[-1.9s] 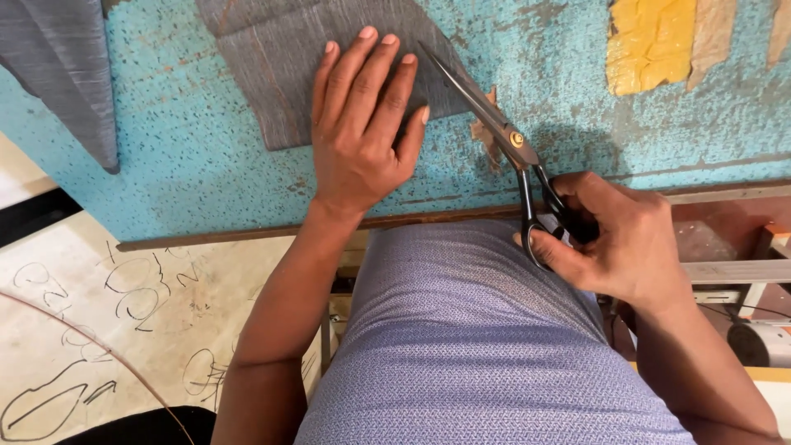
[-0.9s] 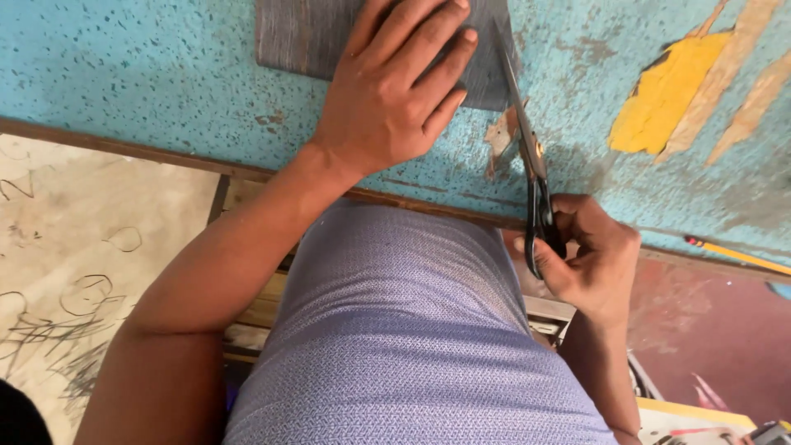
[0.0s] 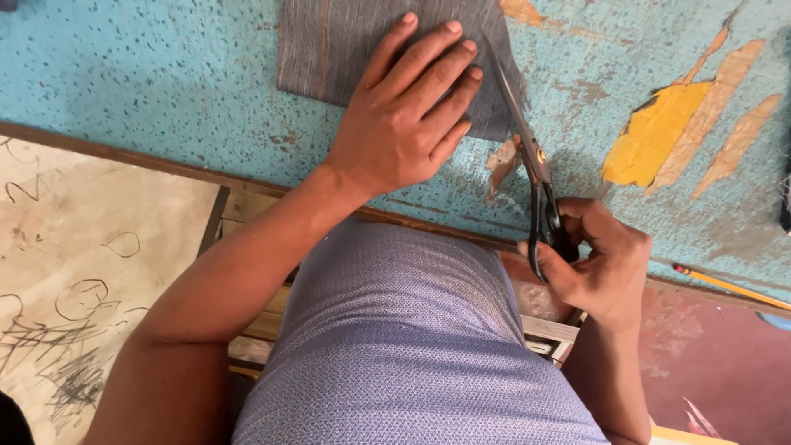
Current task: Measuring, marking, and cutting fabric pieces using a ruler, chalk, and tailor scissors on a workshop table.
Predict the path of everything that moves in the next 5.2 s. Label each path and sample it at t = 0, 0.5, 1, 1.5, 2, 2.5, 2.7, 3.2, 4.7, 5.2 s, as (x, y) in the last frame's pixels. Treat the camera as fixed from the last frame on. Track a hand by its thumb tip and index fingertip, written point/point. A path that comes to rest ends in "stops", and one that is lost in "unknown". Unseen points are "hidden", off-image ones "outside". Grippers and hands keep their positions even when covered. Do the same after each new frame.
black-handled tailor scissors: (536, 162) (548, 142) (559, 118) (556, 123) (554, 123) (548, 112) (547, 114) (540, 102) (504, 62) (503, 53)
left hand: (477, 108)/(478, 72) (479, 109)/(481, 73) (487, 108)/(487, 72) (484, 105)/(486, 73) (484, 109)/(487, 72) (490, 112)/(485, 74) (468, 37)/outside outside outside outside
right hand: (526, 240)/(550, 218) (534, 231)/(559, 202) (537, 209)/(558, 179) (538, 215)/(561, 182) (536, 212)/(561, 188) (531, 203)/(551, 180) (530, 205)/(550, 175) (511, 196)/(536, 168) (463, 161)/(488, 151) (455, 155)/(483, 147)

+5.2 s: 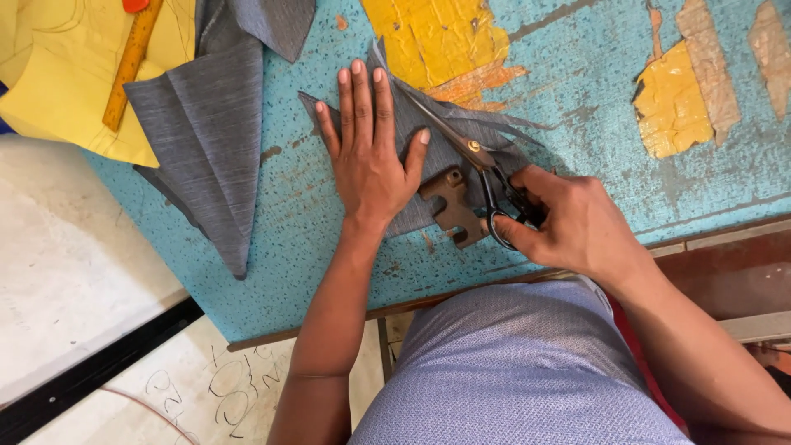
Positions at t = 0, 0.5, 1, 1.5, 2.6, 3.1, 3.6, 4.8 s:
black-handled tailor scissors: (477, 153) (470, 150) (467, 152) (687, 139) (668, 108) (649, 124) stops
yellow-orange ruler: (136, 52) (136, 52) (136, 52) (136, 52) hidden hidden hidden (588, 198)
thin grey fabric strip: (480, 116) (480, 116) (480, 116) (503, 87) (494, 92) stops
left hand: (426, 128)/(378, 74) (426, 131)/(375, 76) (423, 132)/(379, 79) (424, 123)/(376, 67) (155, 258)/(135, 246) unknown
right hand: (500, 220)/(519, 201) (487, 215)/(517, 201) (482, 218)/(498, 192) (647, 215)/(688, 199) (651, 178)/(667, 135) (609, 253)/(632, 233) (486, 290)/(506, 267) (588, 255)/(613, 254)

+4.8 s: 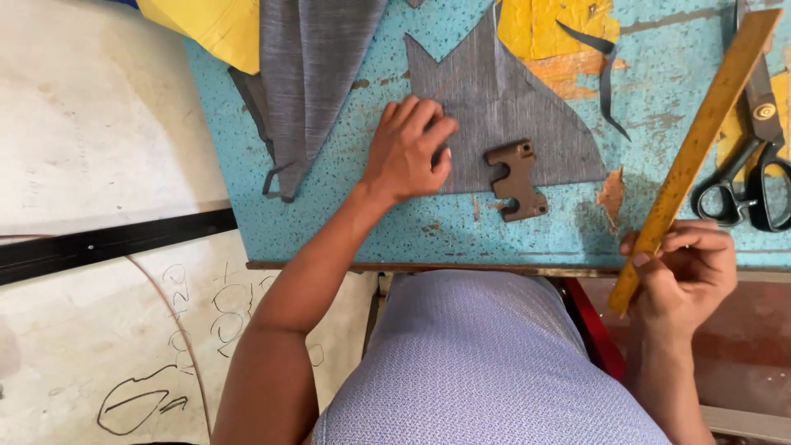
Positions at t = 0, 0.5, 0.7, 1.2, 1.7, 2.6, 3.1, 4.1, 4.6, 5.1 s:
yellow-orange ruler: (695, 155) (640, 171) (568, 175) (422, 129) (386, 109) (385, 83) (384, 80) (424, 71) stops
left hand: (443, 149)/(446, 131) (434, 99)/(438, 75) (448, 87)/(457, 68) (392, 84)/(394, 74) (403, 111)/(410, 92) (401, 104)/(412, 84) (401, 102)/(411, 82) (402, 99)/(411, 71) (414, 59)/(410, 48) (414, 62)/(414, 55)
right hand: (641, 252)/(669, 254) (610, 253)/(627, 260) (559, 255)/(572, 264) (441, 199)/(429, 196) (394, 164)/(423, 125) (376, 115)/(438, 70) (379, 110)/(441, 69) (380, 117)/(446, 67) (395, 124)/(458, 68) (404, 130)/(462, 65)

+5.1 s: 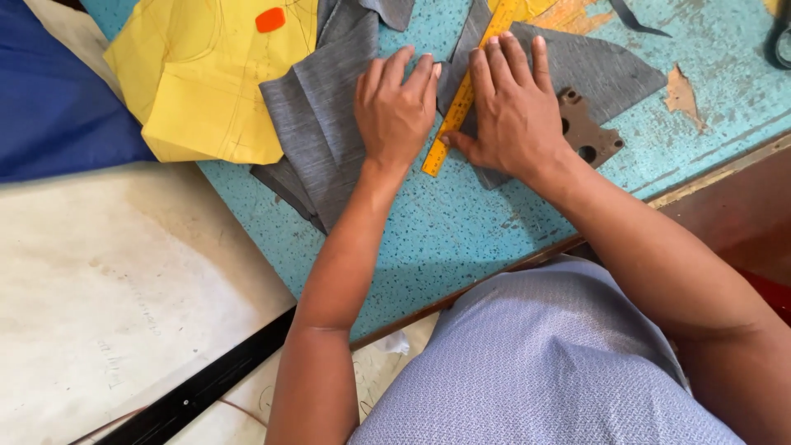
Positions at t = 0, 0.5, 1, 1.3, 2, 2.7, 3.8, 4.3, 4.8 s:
notched grey fabric piece: (564, 74) (557, 81) (554, 76) (535, 75) (535, 75) (535, 75) (548, 79) stops
red-orange tailor's chalk: (269, 20) (269, 20) hidden hidden hidden (448, 67) hidden hidden hidden
left hand: (436, 65)/(431, 60) (453, 79)/(444, 85) (458, 99)/(458, 98) (393, 70)/(399, 58) (286, 26)/(277, 38) (449, 69)/(452, 59) (428, 81)/(414, 77) (430, 66)/(420, 74) (440, 70)/(434, 78)
right hand: (445, 137)/(477, 49) (442, 128)/(470, 36) (448, 125)/(450, 66) (434, 137)/(459, 75) (437, 137)/(467, 81) stops

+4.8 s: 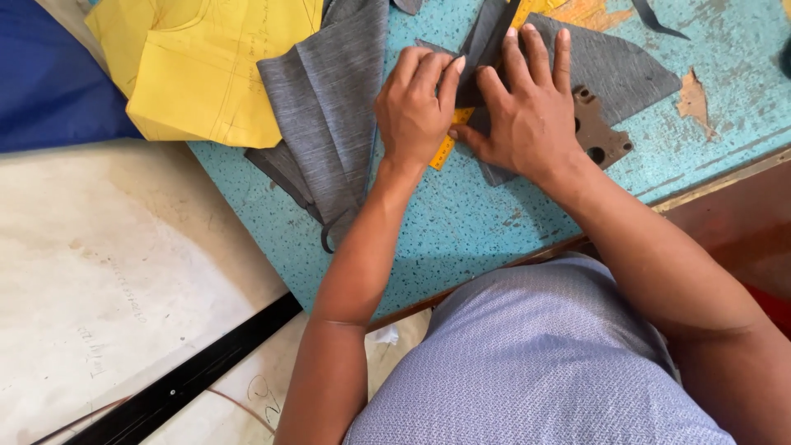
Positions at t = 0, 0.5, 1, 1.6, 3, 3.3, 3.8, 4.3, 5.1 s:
red-orange tailor's chalk: hidden hidden (435, 68) (464, 73) (427, 3) hidden hidden hidden hidden
left hand: (458, 59)/(450, 67) (471, 92)/(467, 96) (434, 73)/(448, 56) (456, 75)/(464, 61) outside/(410, 15) (455, 74)/(439, 68) (452, 64)/(448, 63) (464, 66)/(463, 40) (481, 102)/(484, 99)
right hand: (445, 125)/(485, 72) (456, 111)/(483, 58) (445, 125)/(488, 63) (446, 115)/(489, 70) (441, 128)/(492, 72) (444, 128)/(491, 73) (446, 128)/(494, 73) (448, 127)/(495, 75) (470, 109)/(481, 53)

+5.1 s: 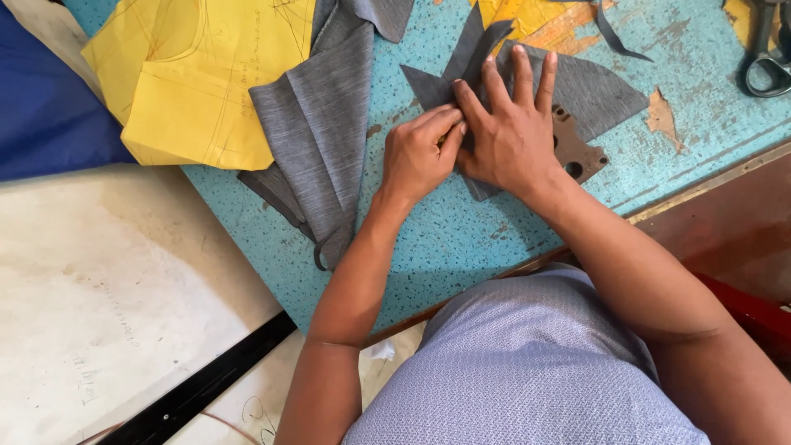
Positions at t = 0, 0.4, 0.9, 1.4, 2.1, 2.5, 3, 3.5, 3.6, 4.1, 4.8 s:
red-orange tailor's chalk: hidden (403, 77) (450, 74) (455, 70) (426, 88) (449, 85) (432, 103) (440, 93) (443, 95) (484, 18) hidden
left hand: (459, 124)/(462, 121) (403, 90)/(413, 52) (441, 79)/(450, 67) (447, 73)/(455, 68) (423, 85)/(419, 89) (441, 81)/(443, 81) (425, 91)/(429, 94) (436, 97)/(443, 83) (439, 98)/(444, 86) (478, 20)/(479, 18) (384, 149)/(390, 153)
right hand: (450, 131)/(457, 80) (432, 146)/(462, 90) (429, 137)/(461, 89) (427, 137)/(459, 84) (425, 144)/(464, 95) (433, 143)/(468, 84) (433, 145)/(465, 76) (428, 142)/(468, 83) (428, 143)/(468, 83) (430, 147)/(468, 80) (428, 148)/(434, 55)

